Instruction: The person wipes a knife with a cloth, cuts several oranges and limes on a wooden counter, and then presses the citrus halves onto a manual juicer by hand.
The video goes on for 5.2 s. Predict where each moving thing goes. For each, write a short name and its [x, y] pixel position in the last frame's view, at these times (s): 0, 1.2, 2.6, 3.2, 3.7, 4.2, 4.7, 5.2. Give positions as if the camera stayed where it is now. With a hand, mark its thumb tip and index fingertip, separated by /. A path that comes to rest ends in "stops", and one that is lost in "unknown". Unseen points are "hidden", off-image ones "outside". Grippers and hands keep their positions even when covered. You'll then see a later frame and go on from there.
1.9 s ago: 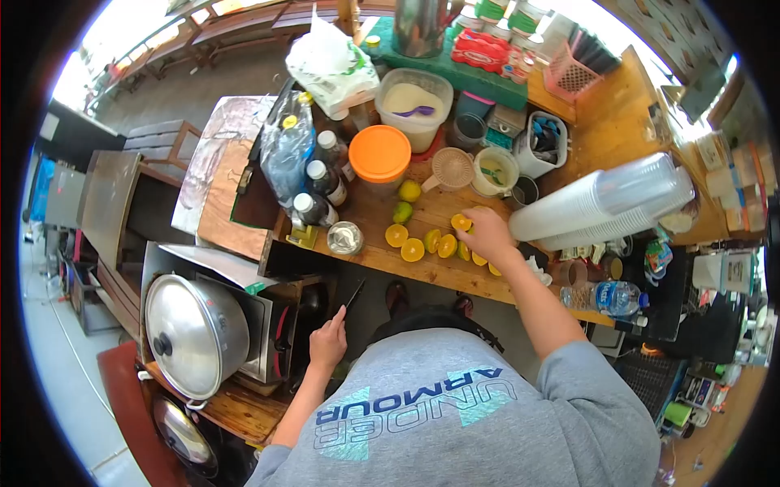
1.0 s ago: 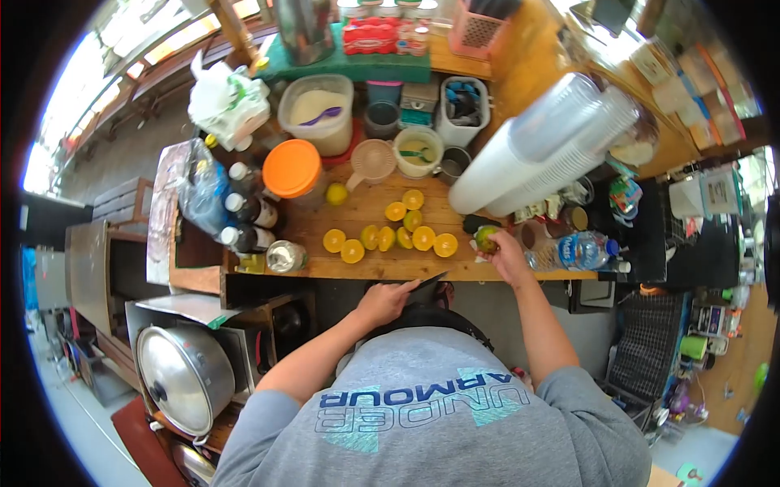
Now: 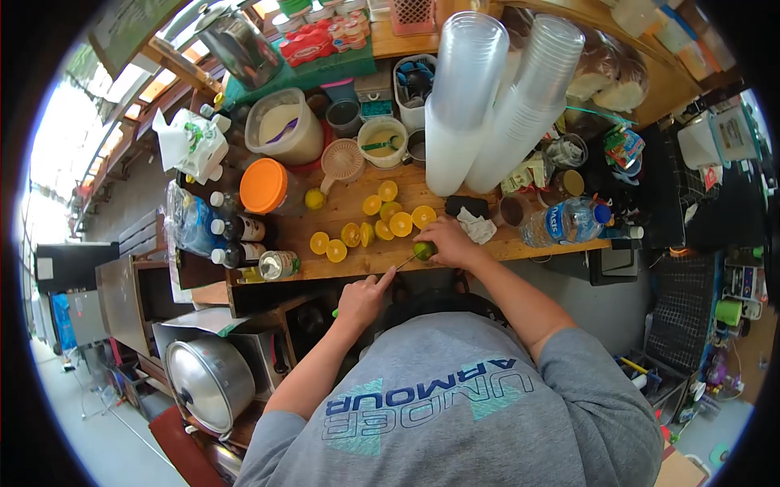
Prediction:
green-handled knife: [392, 272] [391, 264] [396, 269] [401, 266] [408, 260] [349, 274] [328, 309] [349, 283]
green-skinned orange: [424, 250] hidden [424, 246] [433, 248] [440, 252] [442, 250] stops
yellow-green orange: [314, 198] [314, 198] [314, 198] [314, 198] [314, 198] [314, 198] [311, 201] [348, 206]
left hand: [379, 293]/[393, 269] [412, 268]/[409, 267] [395, 282]/[408, 258] [395, 280]/[409, 255] [403, 273]/[416, 249] [341, 297]/[342, 279] [328, 330]/[323, 315] [342, 301]/[342, 285]
right hand: [432, 261]/[418, 243] [425, 256]/[418, 240] [424, 260]/[435, 245] [434, 256]/[447, 244] [440, 265]/[451, 248] [420, 234]/[427, 218] [315, 204]/[318, 199] [348, 200]/[343, 201]

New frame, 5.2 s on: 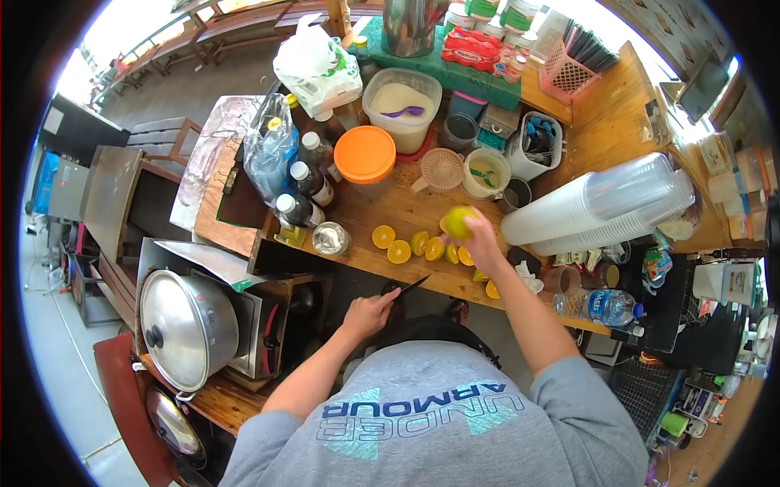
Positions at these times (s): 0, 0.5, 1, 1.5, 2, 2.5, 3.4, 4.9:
green-handled knife: [406, 290] [413, 255] [397, 274] [396, 286] [397, 287] [394, 285] [391, 279] [387, 283]
yellow-green orange: [459, 222] [458, 283] [441, 273] [420, 268] [417, 266] [418, 265] [417, 261] [409, 263]
left hand: [390, 304]/[398, 289] [395, 270]/[408, 256] [383, 291]/[390, 277] [371, 305]/[388, 289] [373, 305]/[391, 289] [370, 304]/[387, 287] [379, 296]/[394, 274] [399, 287]/[405, 269]
right hand: [467, 218]/[454, 215] [459, 280]/[453, 278] [433, 280]/[440, 272] [420, 283]/[421, 257] [419, 282]/[416, 254] [420, 279]/[417, 255] [426, 273]/[415, 254] [424, 273]/[412, 255]

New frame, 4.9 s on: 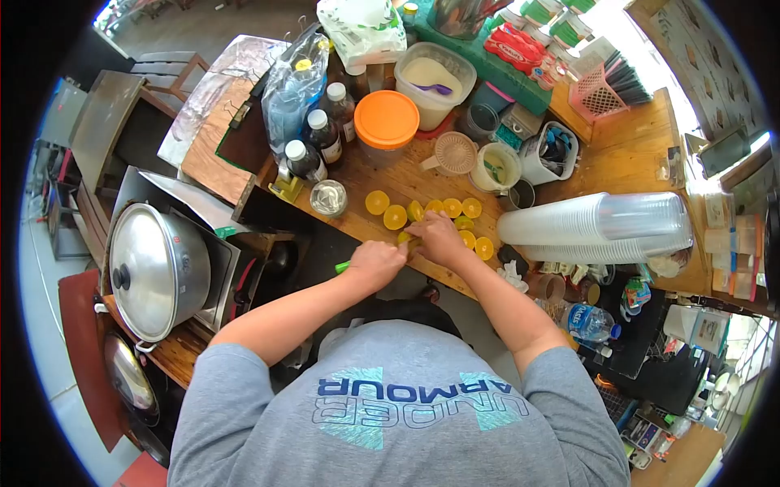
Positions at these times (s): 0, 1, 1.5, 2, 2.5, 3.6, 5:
green-handled knife: [380, 256] [376, 256] [385, 253] [386, 260] [399, 255] [169, 398] [506, 288]
crumpled white cloth: [513, 278] [513, 278] [513, 278] [513, 278] [513, 278] [513, 278] [493, 292]
left hand: [393, 261]/[402, 244] [376, 264]/[393, 245] [378, 264]/[396, 244] [377, 270]/[397, 248] [391, 268]/[404, 245] [178, 409]/[159, 387] [467, 325]/[485, 308]
right hand: [418, 252]/[410, 232] [414, 254]/[409, 231] [411, 247]/[427, 242] [421, 256]/[433, 250] [424, 252]/[435, 240] [324, 337]/[328, 328] [497, 289]/[490, 278]

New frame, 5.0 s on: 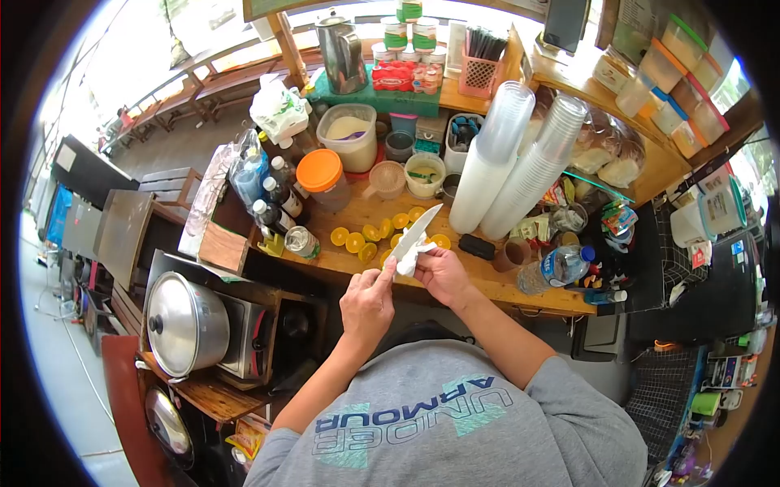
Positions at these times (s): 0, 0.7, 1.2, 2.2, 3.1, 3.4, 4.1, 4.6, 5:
green-handled knife: [408, 240] [300, 278] [259, 333] [156, 437] [148, 373] [134, 373] hidden hidden hidden
crumpled white cloth: [412, 253] [340, 273] [286, 277] [217, 338] [344, 324] [461, 291] [469, 266] stops
pale pink manual juicer: [386, 179] [386, 179] [386, 179] [386, 179] [386, 179] [386, 179] [386, 179] [384, 180] [369, 185]
left hand: [389, 283]/[394, 261] [295, 312]/[297, 308] [257, 361]/[258, 361] [165, 454]/[161, 448] [149, 381]/[147, 377] [136, 384]/[124, 375] [391, 243]/[386, 230] [372, 197]/[365, 194] [373, 205]/[364, 209]
right hand: [415, 250]/[407, 244] [340, 275]/[330, 266] [279, 285]/[270, 278] [206, 347]/[201, 341] [335, 330]/[330, 324] [455, 289]/[460, 290] [478, 288]/[484, 257] [493, 311]/[491, 303] [432, 273]/[431, 270]

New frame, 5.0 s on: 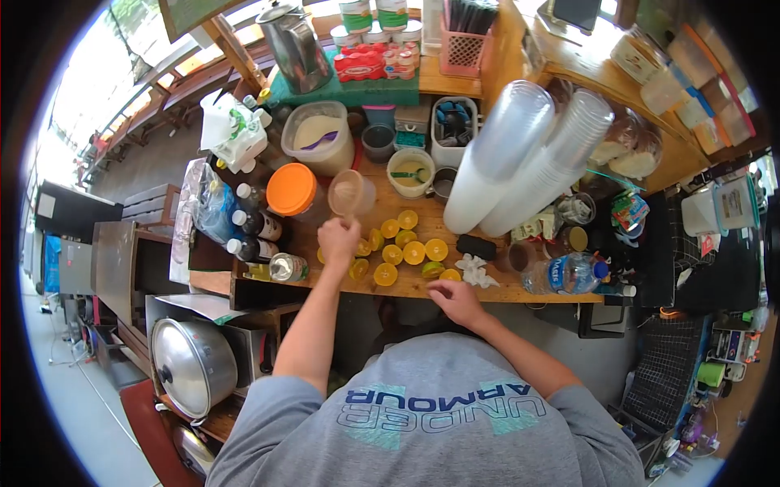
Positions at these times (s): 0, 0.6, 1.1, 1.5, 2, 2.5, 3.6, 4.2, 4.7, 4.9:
pale pink manual juicer: [350, 195] [427, 251] [418, 305] [409, 287] [403, 278] stops
yellow-green orange: [358, 269] [358, 269] [360, 267] [363, 266] [358, 265] [393, 282] [398, 269] [397, 269] [399, 273] [393, 270]
left hand: [357, 222]/[347, 226] [365, 297]/[354, 289] [359, 282]/[353, 257] [357, 278]/[360, 258] [359, 278]/[355, 261] [394, 291]/[389, 271] [413, 276]/[387, 273] [414, 268]/[389, 273] [416, 283]/[398, 266] [412, 270]/[388, 269]
right hand: [431, 294]/[429, 287] [428, 275]/[424, 292] [429, 321]/[437, 335] [419, 306]/[423, 321] [411, 295]/[413, 309] [412, 298]/[412, 287] [415, 297]/[420, 295] stops

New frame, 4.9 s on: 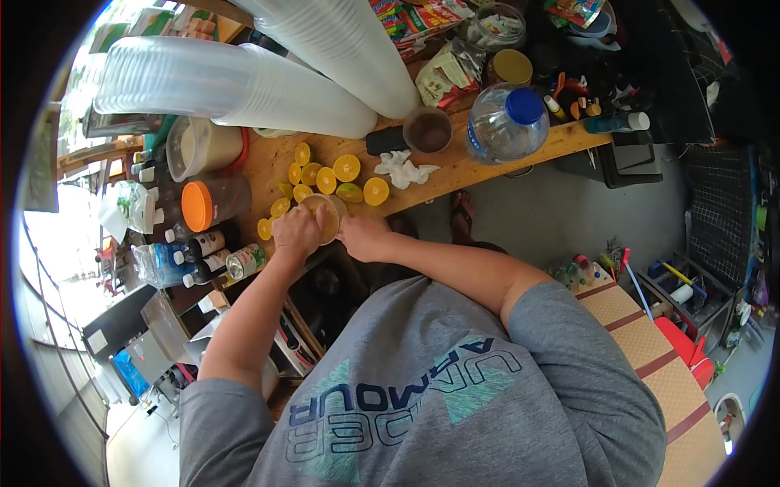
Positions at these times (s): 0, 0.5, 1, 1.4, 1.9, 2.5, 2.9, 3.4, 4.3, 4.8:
yellow-green orange: [312, 217] [312, 215] [318, 216] [319, 214] [318, 210] [321, 206] [272, 189] [252, 153] stops
orange half: [276, 226] [276, 226] [276, 226] [276, 226] [276, 226] [276, 226] [276, 226] [276, 226] [305, 212] [305, 209]
left hand: [323, 210]/[304, 220] [308, 199]/[299, 215] [319, 210]/[306, 224] [315, 203]/[309, 218] [315, 209]/[303, 223] [315, 201]/[312, 207] [254, 195]/[266, 204] [280, 240]/[261, 218] [314, 220]/[296, 218] [315, 209]/[299, 226]

